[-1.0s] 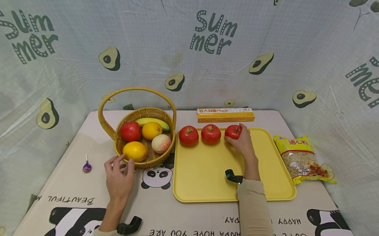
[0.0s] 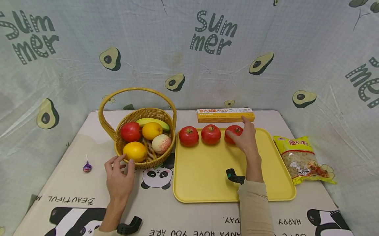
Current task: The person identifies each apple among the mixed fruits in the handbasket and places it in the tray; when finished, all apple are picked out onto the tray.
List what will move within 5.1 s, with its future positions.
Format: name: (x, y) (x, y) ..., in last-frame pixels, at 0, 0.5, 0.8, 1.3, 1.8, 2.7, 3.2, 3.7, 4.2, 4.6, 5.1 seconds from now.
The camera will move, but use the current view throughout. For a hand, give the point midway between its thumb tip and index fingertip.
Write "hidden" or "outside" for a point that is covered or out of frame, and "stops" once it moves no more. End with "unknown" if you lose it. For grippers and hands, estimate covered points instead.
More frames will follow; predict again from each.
right hand: (233, 124) (228, 121) (222, 120) (212, 119) (200, 117) (175, 117) (159, 120) (145, 121) (136, 123) (133, 126) (129, 126)

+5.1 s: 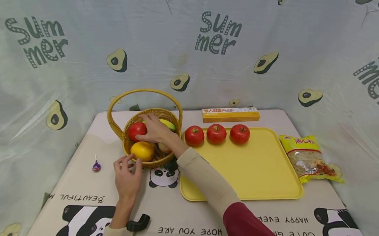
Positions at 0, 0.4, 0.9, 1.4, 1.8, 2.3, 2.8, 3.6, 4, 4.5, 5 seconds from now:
red apple: (137, 132) (137, 132) (137, 132) (137, 133) (137, 133) (137, 133) (138, 133) (137, 129) (140, 128) (142, 133) (147, 135)
right hand: (136, 127) (133, 127) (133, 129) (134, 131) (134, 132) (135, 133) (136, 133) (135, 130) (137, 130) (139, 134) (142, 136)

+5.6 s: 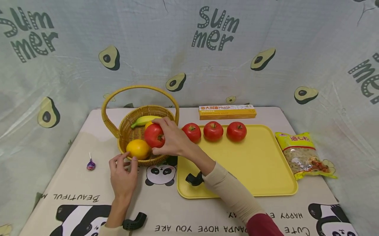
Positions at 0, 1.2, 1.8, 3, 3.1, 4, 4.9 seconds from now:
red apple: (155, 136) (199, 136) (218, 126) (256, 121) (257, 122) (260, 129) (258, 130)
right hand: (151, 135) (193, 134) (214, 123) (253, 117) (254, 117) (258, 124) (258, 126)

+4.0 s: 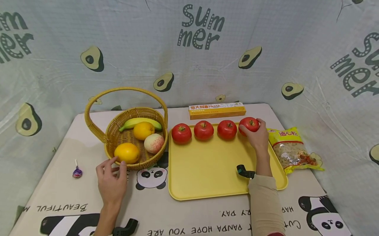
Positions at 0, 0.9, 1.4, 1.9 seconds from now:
left hand: (118, 161) (118, 161) (117, 160) (117, 144)
right hand: (248, 122) (247, 124) (253, 119) (249, 114)

